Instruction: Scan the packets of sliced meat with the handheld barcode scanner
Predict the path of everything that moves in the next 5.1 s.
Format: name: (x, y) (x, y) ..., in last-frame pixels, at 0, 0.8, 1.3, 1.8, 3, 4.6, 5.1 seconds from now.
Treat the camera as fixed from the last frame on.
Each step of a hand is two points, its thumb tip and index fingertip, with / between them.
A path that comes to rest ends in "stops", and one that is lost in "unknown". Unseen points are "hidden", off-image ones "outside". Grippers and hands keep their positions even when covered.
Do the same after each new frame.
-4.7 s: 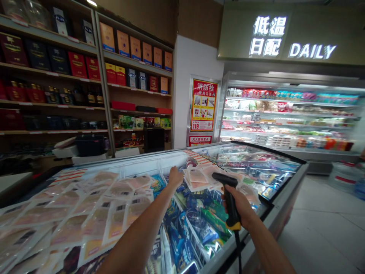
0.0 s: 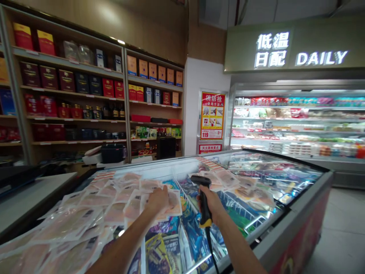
black and yellow barcode scanner: (204, 199) (204, 200) (211, 202) (220, 198) (200, 202) (236, 204) (235, 203)
sliced meat packet: (170, 202) (174, 189) (186, 182) (185, 181) hidden hidden hidden
sliced meat packet: hidden hidden hidden hidden (150, 188) hidden (196, 178)
left hand: (171, 205)/(165, 189) (175, 188)/(174, 182) (186, 181)/(177, 169) (183, 178)/(173, 171) (156, 185)/(144, 181) unknown
right hand: (201, 185)/(200, 191) (203, 186)/(199, 192) (210, 187)/(206, 194) (218, 185)/(215, 191) (196, 189)/(195, 196) (233, 189)/(230, 194) (232, 189)/(229, 194)

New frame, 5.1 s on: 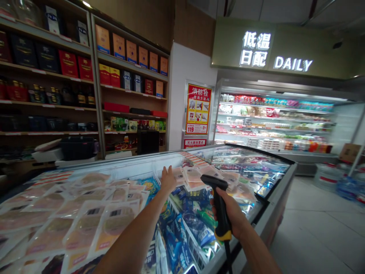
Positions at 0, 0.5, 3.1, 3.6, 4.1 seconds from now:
black and yellow barcode scanner: (220, 205) (195, 216) (220, 202) (209, 211) (199, 219)
sliced meat packet: hidden (130, 198) hidden (176, 176) hidden
left hand: (173, 178)/(171, 167) (131, 212)/(137, 193) unknown
right hand: (217, 189)/(213, 194) (191, 197)/(188, 205) (217, 186)/(215, 192) (204, 193)/(203, 200) (194, 199)/(192, 206)

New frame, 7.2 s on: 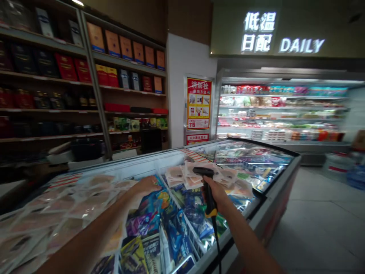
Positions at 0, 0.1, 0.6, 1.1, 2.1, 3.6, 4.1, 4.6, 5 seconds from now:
black and yellow barcode scanner: (208, 190) (203, 193) (177, 197) (176, 196) (182, 196) (204, 183) (219, 184) (194, 196) (194, 196)
sliced meat packet: hidden (133, 193) (136, 192) (138, 190) (150, 200) (171, 163) hidden hidden hidden
sliced meat packet: hidden hidden hidden hidden hidden (115, 200) (115, 200) (132, 197) (146, 195)
left hand: (161, 189)/(159, 186) (141, 204)/(141, 195) (140, 200)/(137, 191) (142, 195)/(143, 180) (153, 197)/(153, 192) (166, 162)/(165, 160) unknown
right hand: (205, 176)/(203, 182) (199, 179)/(197, 184) (173, 182)/(172, 189) (174, 182)/(173, 188) (178, 182)/(176, 188) (200, 172)/(199, 177) (214, 173)/(213, 177) (190, 182)/(189, 188) (191, 183)/(191, 189)

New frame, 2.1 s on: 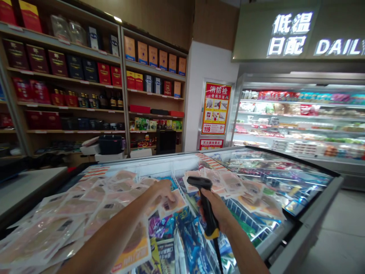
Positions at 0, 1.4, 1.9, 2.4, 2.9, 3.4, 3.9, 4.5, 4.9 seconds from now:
black and yellow barcode scanner: (206, 205) (230, 195) (246, 198) (218, 207) (218, 207) (220, 208) (223, 204) (227, 199) (225, 199)
sliced meat packet: (171, 202) (190, 167) hidden hidden hidden hidden hidden hidden hidden
sliced meat packet: hidden (137, 196) (137, 196) (153, 196) (165, 196) (178, 181) (185, 176) (196, 177) (194, 179)
left hand: (173, 200)/(173, 195) (185, 166)/(184, 163) unknown
right hand: (203, 189)/(200, 195) (225, 182)/(224, 187) (241, 184)/(239, 189) (214, 191)/(212, 197) (215, 191)/(214, 198) (216, 192)/(214, 198) (220, 187)/(216, 193) (224, 182)/(219, 188) (221, 183)/(217, 190)

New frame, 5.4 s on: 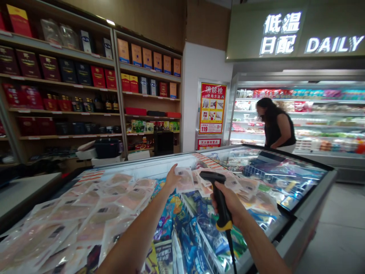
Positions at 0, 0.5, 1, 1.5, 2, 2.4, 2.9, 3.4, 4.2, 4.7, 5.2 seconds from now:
black and yellow barcode scanner: (220, 199) (225, 202) (214, 211) (207, 214) (201, 210) (212, 209) (251, 207) (263, 215) (229, 214) (226, 212) (229, 211)
sliced meat packet: (133, 198) (133, 198) (136, 197) (154, 189) (177, 189) (182, 190) (203, 176) (220, 179) hidden hidden hidden
sliced meat packet: (145, 185) (145, 185) (145, 185) (145, 185) (145, 185) (145, 185) (145, 185) (145, 185) (146, 199) (172, 185) (194, 176)
left hand: (180, 178)/(177, 164) (188, 178)/(186, 165) (140, 196)/(138, 192) (150, 187)/(153, 181) (171, 189)/(172, 181) (177, 191)/(177, 183) (199, 175)/(196, 170) (217, 180)/(213, 171) (149, 197)/(143, 188) (168, 176)/(171, 174) (188, 170)/(189, 167)
right hand: (216, 183)/(213, 189) (220, 187)/(218, 194) (209, 195)/(208, 203) (204, 195)/(202, 204) (197, 191)/(195, 200) (207, 191)/(205, 200) (245, 190)/(243, 197) (257, 197)/(257, 205) (224, 197)/(223, 204) (221, 194)/(219, 202) (225, 193)/(222, 201)

